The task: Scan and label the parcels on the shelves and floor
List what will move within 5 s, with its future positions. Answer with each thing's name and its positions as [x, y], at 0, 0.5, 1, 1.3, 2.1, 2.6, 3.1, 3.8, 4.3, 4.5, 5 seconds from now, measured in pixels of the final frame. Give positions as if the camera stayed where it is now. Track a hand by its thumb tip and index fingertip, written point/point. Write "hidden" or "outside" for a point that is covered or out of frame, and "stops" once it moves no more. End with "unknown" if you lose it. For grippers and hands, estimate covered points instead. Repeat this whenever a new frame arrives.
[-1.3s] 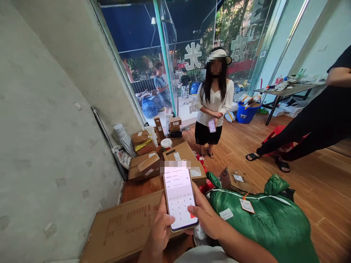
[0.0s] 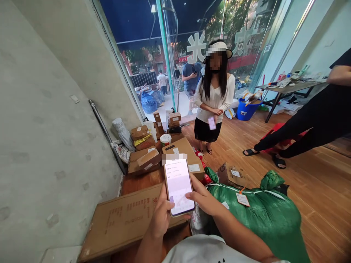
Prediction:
smartphone: [179, 186] [178, 183] [178, 182] [178, 181] [177, 186] [177, 190] [173, 191] [173, 192] [184, 187] [195, 195] [198, 216]
left hand: [174, 202]/[171, 176] [173, 197]/[170, 174] [172, 194]/[170, 173] [173, 186]/[169, 172] [169, 193]/[168, 177] [168, 195]/[169, 178] [163, 197]/[165, 181] [164, 197]/[167, 181] [179, 190]/[181, 181] [188, 191]/[193, 189] [190, 218]/[196, 214]
right hand: [186, 195]/[179, 174] [181, 193]/[177, 173] [182, 194]/[178, 173] [183, 194]/[179, 171] [186, 193]/[177, 174] [185, 196]/[178, 176] [181, 210]/[175, 181] [180, 191]/[173, 180] [190, 168]/[186, 166] [201, 177]/[186, 183] [196, 207]/[194, 207]

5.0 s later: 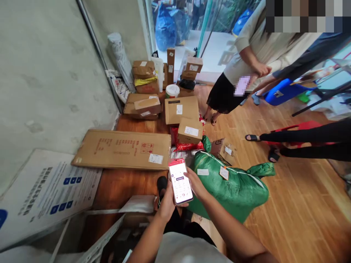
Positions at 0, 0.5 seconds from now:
smartphone: [180, 181] [160, 171]
left hand: [170, 180]/[178, 176] [157, 173]/[160, 171]
right hand: [182, 173]/[179, 171] [158, 162]/[157, 166]

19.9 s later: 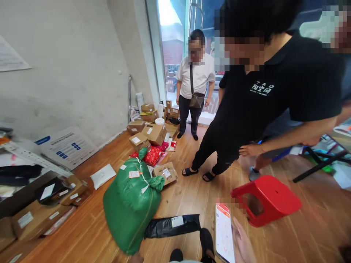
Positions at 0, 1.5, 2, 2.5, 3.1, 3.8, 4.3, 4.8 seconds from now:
smartphone: [224, 234] [239, 184] [236, 182] [227, 180] [216, 185] [213, 189] stops
right hand: [229, 220]/[219, 218] [238, 172]/[234, 177] [235, 173]/[231, 175] [228, 170]/[224, 172] [215, 169]/[213, 176] [210, 174]/[209, 180] [215, 176]/[209, 178] [219, 189]/[211, 185]

